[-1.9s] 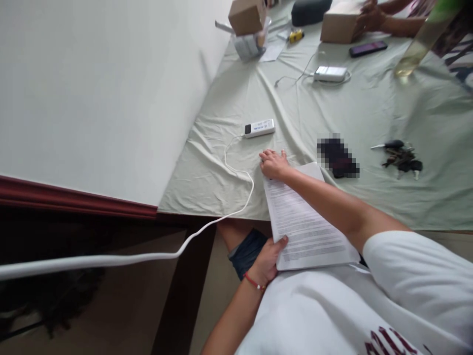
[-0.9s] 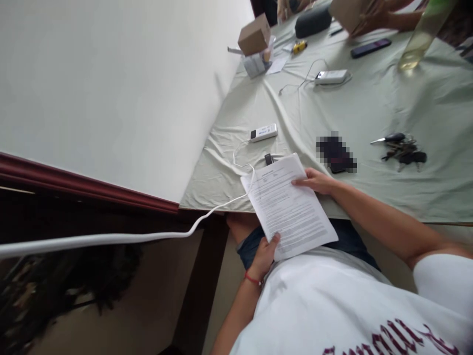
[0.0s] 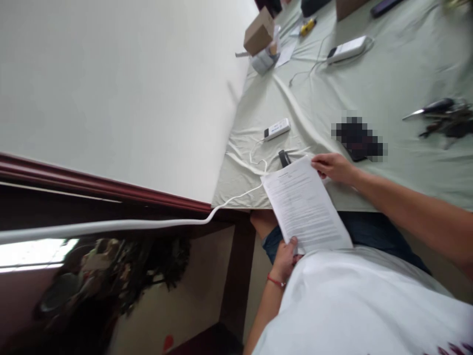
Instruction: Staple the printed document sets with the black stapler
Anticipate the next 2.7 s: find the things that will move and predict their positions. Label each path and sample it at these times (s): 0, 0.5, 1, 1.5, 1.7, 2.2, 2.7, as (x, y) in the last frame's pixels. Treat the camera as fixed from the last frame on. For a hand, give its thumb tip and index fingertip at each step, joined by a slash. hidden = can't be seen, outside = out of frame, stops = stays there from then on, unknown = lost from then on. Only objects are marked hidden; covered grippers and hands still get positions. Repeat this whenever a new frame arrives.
stack of printed white documents: (306, 208) (308, 209) (314, 213) (308, 212) (301, 211) (301, 211) (296, 208)
left hand: (299, 232)/(299, 237) (302, 236)/(300, 234) (305, 240)/(302, 237) (302, 243)/(295, 238) (297, 241)/(293, 238) stops
right hand: (307, 165)/(310, 168) (304, 169)/(316, 175) (310, 163)/(316, 166) (306, 175)/(301, 177) (332, 221)/(324, 217) (318, 207)/(316, 208) (340, 224)/(335, 221)

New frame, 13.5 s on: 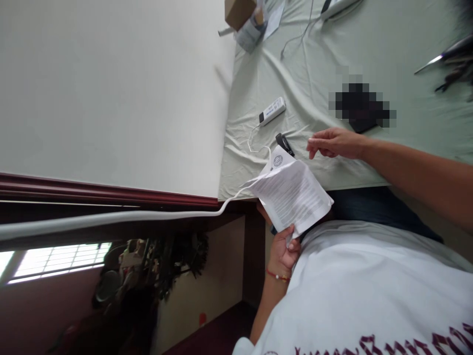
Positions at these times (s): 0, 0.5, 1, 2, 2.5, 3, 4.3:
stack of printed white documents: (291, 194) (298, 199) (302, 196) (289, 72) (291, 130) (293, 134) (297, 168)
left hand: (294, 226)/(291, 228) (298, 236)/(293, 231) (305, 231)/(298, 223) (275, 166)/(264, 155) (279, 158)/(275, 146) (281, 160)/(277, 149) (249, 154)/(262, 148)
right hand: (303, 143)/(309, 153) (305, 168)/(315, 165) (302, 166)/(299, 150) (309, 104)/(315, 92) (308, 140)/(300, 124) (304, 145)/(299, 135) unknown

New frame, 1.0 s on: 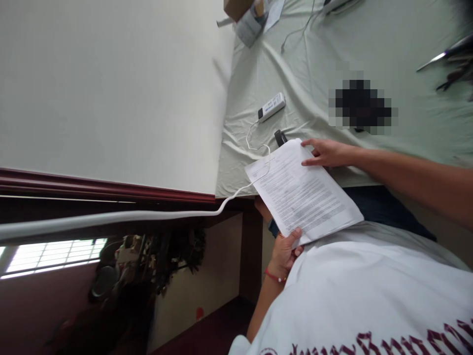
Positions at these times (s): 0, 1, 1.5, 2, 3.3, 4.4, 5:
stack of printed white documents: (301, 193) (290, 64) (291, 126) (292, 130) (296, 165) (312, 174) (334, 177)
left hand: (302, 228)/(296, 220) (274, 163)/(262, 152) (278, 154)/(275, 142) (280, 157)/(276, 146) (247, 150)/(261, 144) (261, 143)/(265, 143) (295, 175)/(304, 179)
right hand: (301, 164)/(299, 147) (310, 99)/(316, 86) (308, 136)/(300, 120) (303, 142)/(299, 131) unknown

